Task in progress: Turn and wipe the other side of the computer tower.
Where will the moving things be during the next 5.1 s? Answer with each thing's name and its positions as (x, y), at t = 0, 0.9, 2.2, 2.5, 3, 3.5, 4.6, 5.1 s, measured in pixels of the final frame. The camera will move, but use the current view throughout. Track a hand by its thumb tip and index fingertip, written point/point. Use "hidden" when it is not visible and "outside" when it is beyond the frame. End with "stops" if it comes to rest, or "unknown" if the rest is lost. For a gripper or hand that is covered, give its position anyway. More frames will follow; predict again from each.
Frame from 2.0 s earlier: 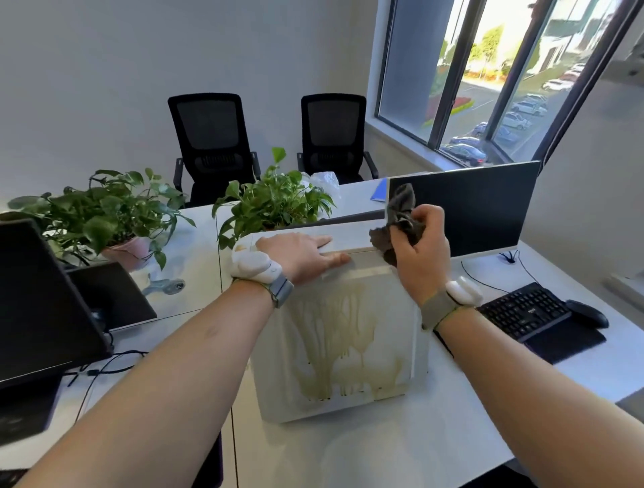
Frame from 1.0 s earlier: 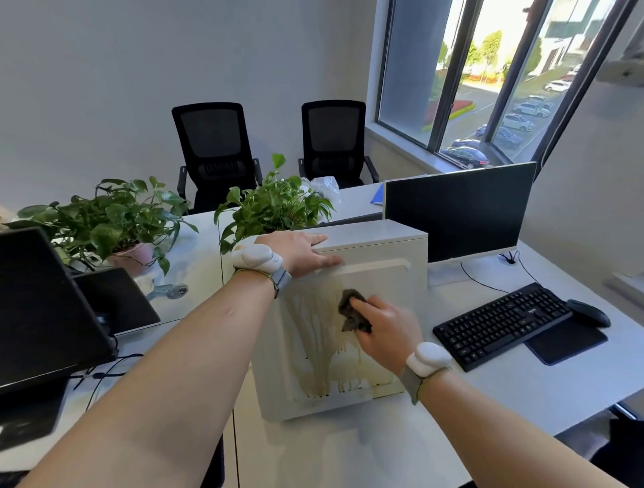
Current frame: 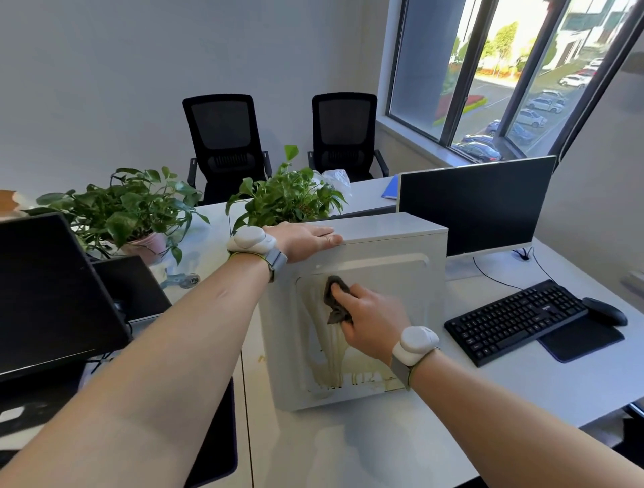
dark gray cleaning cloth: (337, 300) (322, 303) (345, 315) (354, 318) (310, 317) (310, 351) (376, 319) (377, 322)
right hand: (342, 318)/(334, 285) (333, 316)/(317, 284) (344, 313)/(360, 290) (354, 312)/(373, 290) (315, 342)/(311, 298) (316, 358)/(306, 325) (369, 321)/(403, 302) (373, 306)/(381, 300)

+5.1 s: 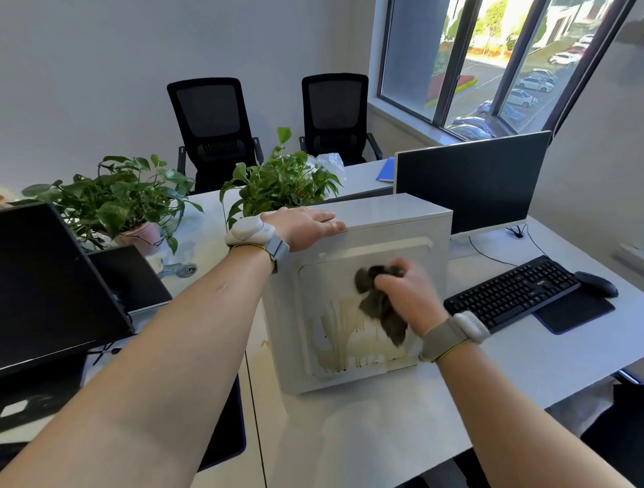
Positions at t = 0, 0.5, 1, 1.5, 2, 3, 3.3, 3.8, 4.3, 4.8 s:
dark gray cleaning cloth: (380, 300) (323, 286) (402, 291) (413, 275) (397, 284) (385, 292) (383, 315) (371, 283) (401, 298) (413, 327)
right hand: (375, 284)/(383, 278) (327, 303)/(329, 271) (405, 280)/(418, 277) (414, 283)/(427, 259) (406, 304)/(397, 277) (394, 308)/(385, 287) (392, 325)/(384, 312) (385, 301)/(373, 280) (411, 320)/(404, 288) (418, 337)/(430, 319)

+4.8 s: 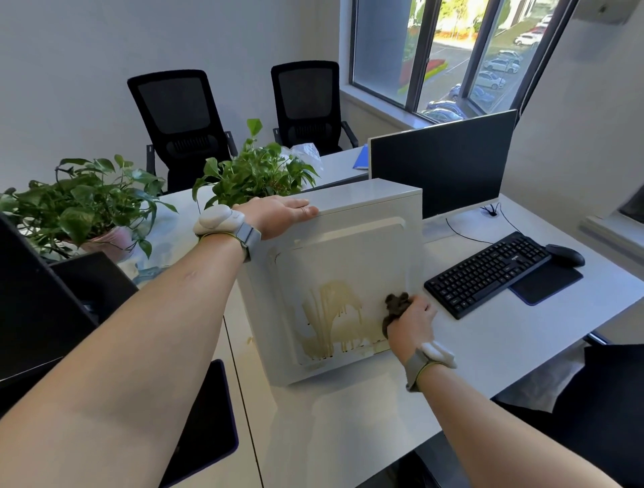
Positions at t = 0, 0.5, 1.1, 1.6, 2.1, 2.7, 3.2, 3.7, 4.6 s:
dark gray cleaning cloth: (395, 311) (369, 311) (338, 288) (340, 294) (378, 261) (342, 285) (379, 265) (357, 281) (336, 295)
right hand: (401, 319)/(411, 301) (377, 318)/(376, 303) (352, 298)/(341, 280) (352, 312)/(343, 286) (395, 262)/(414, 243) (348, 287)/(354, 262) (353, 279)/(361, 257) (353, 302)/(340, 287) (347, 314)/(330, 293)

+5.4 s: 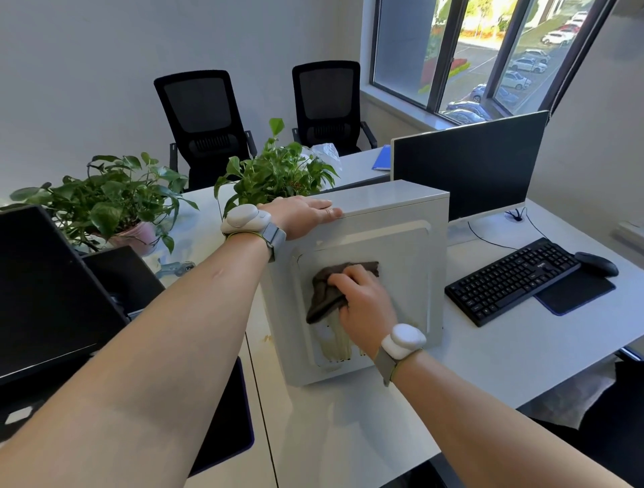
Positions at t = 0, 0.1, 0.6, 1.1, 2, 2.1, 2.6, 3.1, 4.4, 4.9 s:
dark gray cleaning cloth: (333, 288) (340, 300) (330, 293) (318, 308) (393, 263) (385, 268) (388, 255) (411, 299) (385, 343) (375, 353)
right hand: (352, 301)/(334, 285) (353, 312)/(334, 297) (341, 305)/(324, 293) (326, 327)/(312, 314) (387, 272)/(401, 258) (381, 277)/(396, 262) (391, 272)/(397, 248) (425, 320)/(417, 293) (407, 351)/(389, 338) (392, 357)/(379, 349)

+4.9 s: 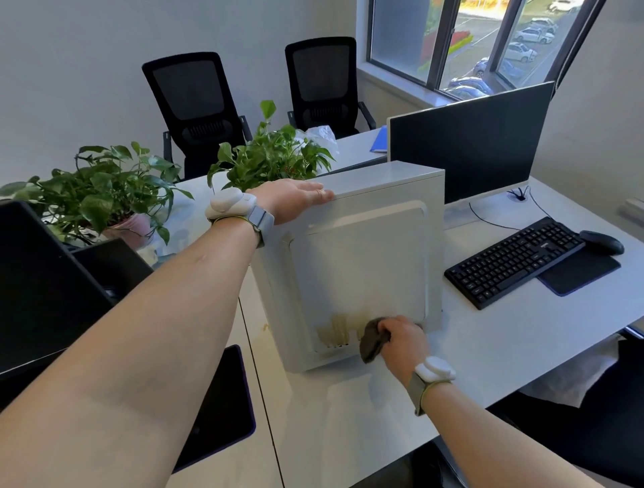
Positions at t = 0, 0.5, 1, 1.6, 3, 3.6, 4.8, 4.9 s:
dark gray cleaning cloth: (373, 339) (363, 323) (350, 298) (376, 243) (361, 270) (332, 310) (303, 283) (309, 312)
right hand: (391, 343)/(377, 335) (378, 332)/(366, 318) (366, 311)/(357, 296) (378, 250)/(392, 225) (378, 287)/(365, 266) (351, 323)/(336, 307) (324, 298)/(311, 283) (322, 320)/(310, 316)

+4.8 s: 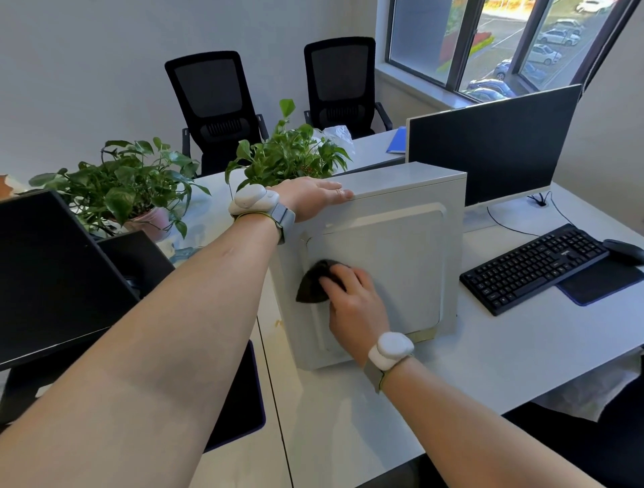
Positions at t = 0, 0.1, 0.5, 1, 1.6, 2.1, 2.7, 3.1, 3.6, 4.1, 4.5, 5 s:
white computer tower: (367, 267) (367, 267) (366, 266) (364, 266) (367, 265) (373, 265) (382, 266) (380, 263) (375, 261) stops
dark gray cleaning cloth: (319, 281) (323, 310) (350, 317) (316, 292) (352, 235) (427, 248) (434, 254) (462, 335) (434, 345) (429, 338) (427, 341) (416, 345)
left hand: (355, 191)/(342, 187) (356, 190)/(342, 186) (354, 187)/(341, 185) (354, 185)/(341, 184) (358, 201)/(340, 184) (357, 204)/(337, 189) (376, 248)/(345, 190) (377, 243)/(345, 191) (372, 237)/(341, 191) stops
right hand: (340, 296)/(327, 281) (336, 319)/(325, 314) (360, 312)/(359, 310) (338, 306)/(325, 296) (363, 255)/(355, 234) (438, 262)/(432, 243) (442, 268)/(438, 247) (466, 331)/(474, 319) (446, 334)/(449, 326) (442, 326)/(440, 324) (436, 339)/(437, 325) (420, 343)/(425, 332)

